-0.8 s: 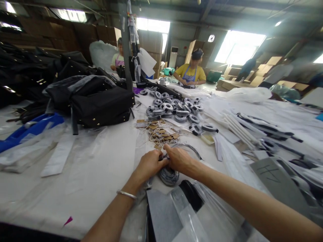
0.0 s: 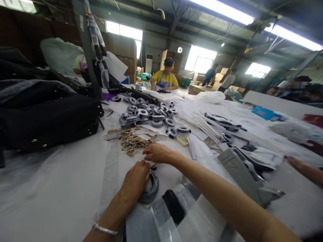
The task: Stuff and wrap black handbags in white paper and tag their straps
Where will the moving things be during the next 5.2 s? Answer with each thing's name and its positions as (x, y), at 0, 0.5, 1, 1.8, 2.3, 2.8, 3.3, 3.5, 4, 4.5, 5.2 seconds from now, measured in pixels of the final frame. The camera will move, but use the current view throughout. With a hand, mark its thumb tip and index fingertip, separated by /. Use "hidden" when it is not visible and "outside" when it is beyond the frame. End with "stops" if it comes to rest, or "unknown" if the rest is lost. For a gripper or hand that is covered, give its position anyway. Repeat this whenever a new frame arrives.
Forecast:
thin stack of white paper strips: (192, 147) (192, 147) (193, 146) (131, 171) (126, 170) (118, 182) (119, 174) (122, 174) (128, 177) (132, 169) (142, 161)
left hand: (145, 173)/(149, 169) (145, 172)/(147, 170) (145, 172)/(148, 168) (144, 163)/(146, 159) (150, 163)/(148, 158) (146, 163)/(147, 159) (142, 159)/(143, 167) (142, 160)/(145, 162) (147, 166)/(151, 161) (148, 165)/(151, 160) (152, 168)/(155, 169)
right hand: (147, 160)/(143, 156) (181, 144)/(181, 145) (190, 143)/(192, 145) (150, 164)/(154, 167) (144, 161)/(144, 154) (140, 159)/(145, 155) (140, 169)/(141, 159) (139, 169)/(139, 160) (143, 161)/(142, 160) (146, 158)/(147, 157) (152, 148)/(155, 154)

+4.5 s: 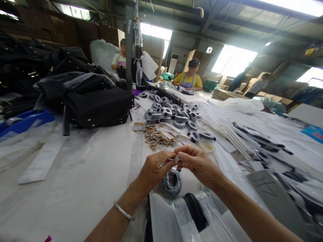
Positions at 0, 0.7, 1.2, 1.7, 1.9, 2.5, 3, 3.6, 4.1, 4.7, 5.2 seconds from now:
coiled strap in plastic wrap: (171, 183) (171, 183) (171, 183) (171, 183) (171, 183) (171, 183) (171, 183) (171, 183) (171, 183) (170, 181) (167, 174)
thin stack of white paper strips: (173, 161) (179, 156) (161, 156) (158, 161) (161, 156) (165, 150) (167, 155) (193, 135) (202, 146) stops
small white paper strip: hidden hidden hidden hidden hidden hidden hidden (168, 153) (178, 161) (187, 185) (181, 190)
left hand: (176, 162)/(180, 158) (180, 166)/(182, 167) (168, 150)/(166, 157) (165, 152)/(162, 153) (165, 154)/(168, 154) (169, 155)/(173, 154) (171, 155)/(173, 158) (174, 159)/(175, 159) (176, 160)/(176, 170) (167, 173)/(168, 160) (163, 166)/(167, 161)
right hand: (179, 155)/(176, 154) (184, 146)/(184, 153) (176, 159)/(175, 153) (161, 175)/(161, 171) (166, 170)/(165, 167) (174, 159)/(172, 164) (172, 165)/(171, 168) (204, 133)/(202, 133) (181, 161)/(181, 159) (191, 187)/(188, 189) (182, 184)/(178, 188)

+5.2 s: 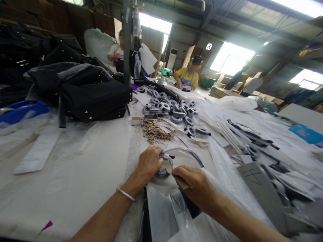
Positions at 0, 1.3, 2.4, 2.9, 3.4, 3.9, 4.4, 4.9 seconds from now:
coiled strap in plastic wrap: (164, 165) (165, 165) (163, 163) (163, 159) (167, 161) (168, 164) (161, 167) (165, 162)
small white paper strip: (177, 179) (161, 153) (159, 150) (162, 149) (166, 151) (172, 162) (160, 158) (164, 155)
left hand: (160, 158)/(164, 153) (162, 144)/(159, 156) (154, 144)/(156, 145) (157, 143)/(159, 145) (169, 152)/(167, 150) (169, 161)/(166, 159) (164, 159)/(164, 154) (163, 159)/(161, 153)
right hand: (178, 173)/(174, 177) (170, 159)/(168, 163) (165, 164)/(163, 166) (162, 151)/(165, 149) (167, 157)/(171, 154) (172, 156)/(169, 159) (163, 171)/(161, 154) (241, 172)/(233, 162)

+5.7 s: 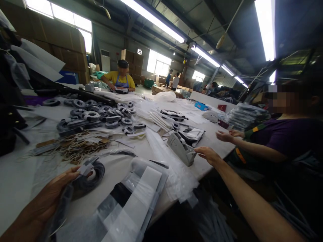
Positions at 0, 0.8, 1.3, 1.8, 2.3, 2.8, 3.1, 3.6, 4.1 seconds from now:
black handbag wrapped in white paper: (123, 205) (123, 205) (123, 205) (123, 205) (123, 205) (123, 205) (123, 205) (122, 219) (120, 199)
coiled strap in plastic wrap: (91, 174) (79, 180) (80, 175) (82, 177) (80, 188) (95, 179) (92, 180) (96, 179) (99, 178)
small white paper strip: (86, 168) (83, 173) (81, 173) (90, 165) hidden hidden hidden hidden hidden
left hand: (83, 174)/(86, 167) (82, 177)/(81, 170) (82, 176)/(81, 170) (81, 176)/(84, 169) (78, 174)/(79, 172) (64, 171)/(69, 163) (82, 170)/(88, 162) (94, 175)/(90, 167) (98, 176)/(92, 178)
right hand: (196, 149)/(196, 151) (106, 176)/(111, 168) (76, 177)/(97, 167) (86, 175)/(94, 157) (79, 177)/(78, 176) (96, 177)/(91, 166) (134, 161)/(133, 153) (151, 213)/(145, 227) (140, 195)/(138, 196)

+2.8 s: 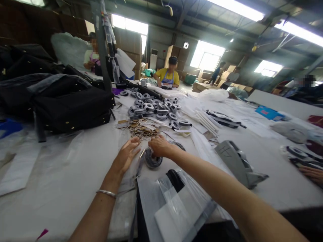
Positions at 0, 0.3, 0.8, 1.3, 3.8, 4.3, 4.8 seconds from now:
black handbag wrapped in white paper: (177, 200) (177, 200) (178, 204) (175, 185) hidden hidden hidden
black handbag with gold clasp: (73, 110) (73, 110) (73, 110) (73, 110) (94, 115) (161, 161) (168, 172)
left hand: (139, 144)/(139, 139) (149, 148)/(151, 142) (154, 154)/(149, 147) (156, 156)/(152, 156) (73, 130)/(62, 122) (138, 198)/(142, 180) (193, 229)/(198, 210)
right hand: (153, 156)/(150, 146) (193, 157)/(191, 148) (212, 217)/(198, 224) (193, 190)/(189, 190) unknown

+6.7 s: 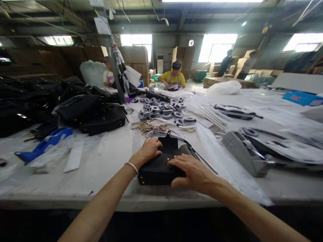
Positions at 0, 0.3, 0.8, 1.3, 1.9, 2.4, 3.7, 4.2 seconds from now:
white wrapping paper sheet: hidden hidden hidden hidden hidden (164, 112) (163, 152) (164, 152)
left hand: (162, 153)/(163, 150) (157, 181)/(163, 162) (166, 193)/(168, 167) (175, 177)/(172, 161) (170, 168)/(174, 160) (170, 167)/(174, 160) (150, 155)/(146, 145) (139, 149)/(141, 146)
right hand: (176, 177)/(170, 159) (176, 178)/(165, 164) (170, 185)/(166, 168) (169, 179)/(164, 160) (167, 127)/(166, 128) (172, 105)/(173, 110) (173, 166)/(166, 156) (169, 162)/(167, 163)

